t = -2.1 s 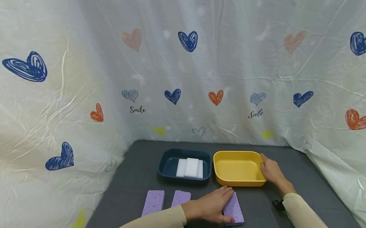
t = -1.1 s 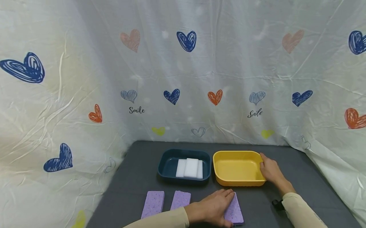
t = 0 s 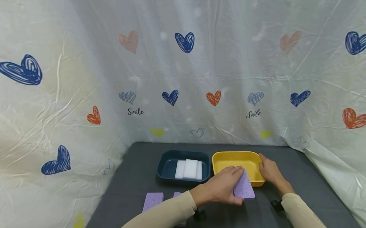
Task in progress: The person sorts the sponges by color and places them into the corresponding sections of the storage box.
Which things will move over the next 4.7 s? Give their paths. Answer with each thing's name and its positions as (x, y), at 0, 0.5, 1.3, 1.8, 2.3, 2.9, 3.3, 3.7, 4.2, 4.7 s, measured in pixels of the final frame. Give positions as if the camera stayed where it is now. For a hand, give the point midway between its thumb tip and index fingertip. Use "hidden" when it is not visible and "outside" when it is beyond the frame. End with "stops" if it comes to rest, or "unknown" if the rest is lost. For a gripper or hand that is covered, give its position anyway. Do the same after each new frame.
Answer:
purple sponge: (244, 186) (241, 171) (233, 168) (235, 168) (237, 169) (241, 171) stops
left hand: (232, 182) (229, 168) (220, 164) (222, 165) (225, 165) (229, 168) (230, 170) (229, 168) (229, 165) (230, 164)

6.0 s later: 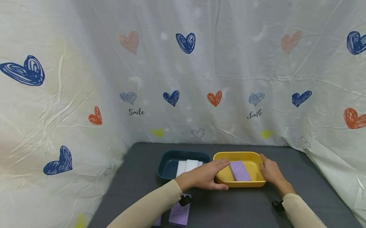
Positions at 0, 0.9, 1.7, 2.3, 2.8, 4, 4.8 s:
purple sponge: (180, 213) (180, 213) (180, 213) (180, 213) (184, 210) (196, 198) (212, 180)
left hand: (217, 172) (197, 183) (186, 195) (179, 201) (175, 205) (186, 195) (200, 176)

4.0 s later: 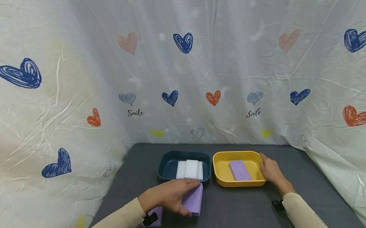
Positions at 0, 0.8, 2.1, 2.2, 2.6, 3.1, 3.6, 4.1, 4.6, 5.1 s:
purple sponge: (193, 199) (208, 180) (229, 166) (230, 166) (230, 167) (230, 169) stops
left hand: (186, 195) (200, 175) (218, 163) (219, 163) (219, 165) (218, 168) stops

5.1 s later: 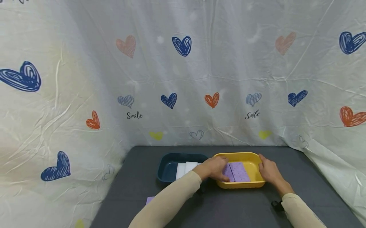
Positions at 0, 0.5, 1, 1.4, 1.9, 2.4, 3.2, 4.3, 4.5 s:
purple sponge: (149, 200) (149, 200) (149, 200) (149, 200) (149, 200) (149, 200) (149, 200) (158, 215) (159, 215)
left hand: (216, 171) (213, 168) (207, 168) (198, 168) (185, 172) (172, 180) (155, 197) (147, 211) (147, 211)

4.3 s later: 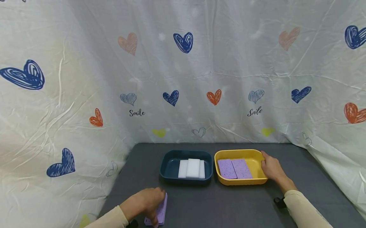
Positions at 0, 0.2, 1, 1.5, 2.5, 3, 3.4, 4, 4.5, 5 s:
purple sponge: (161, 211) (161, 211) (182, 200) (199, 185) (230, 165) (235, 164) (237, 166) (237, 166) (235, 167) (234, 167)
left hand: (150, 207) (150, 207) (170, 199) (188, 184) (217, 166) (223, 162) (225, 163) (225, 165) (220, 166) (213, 155)

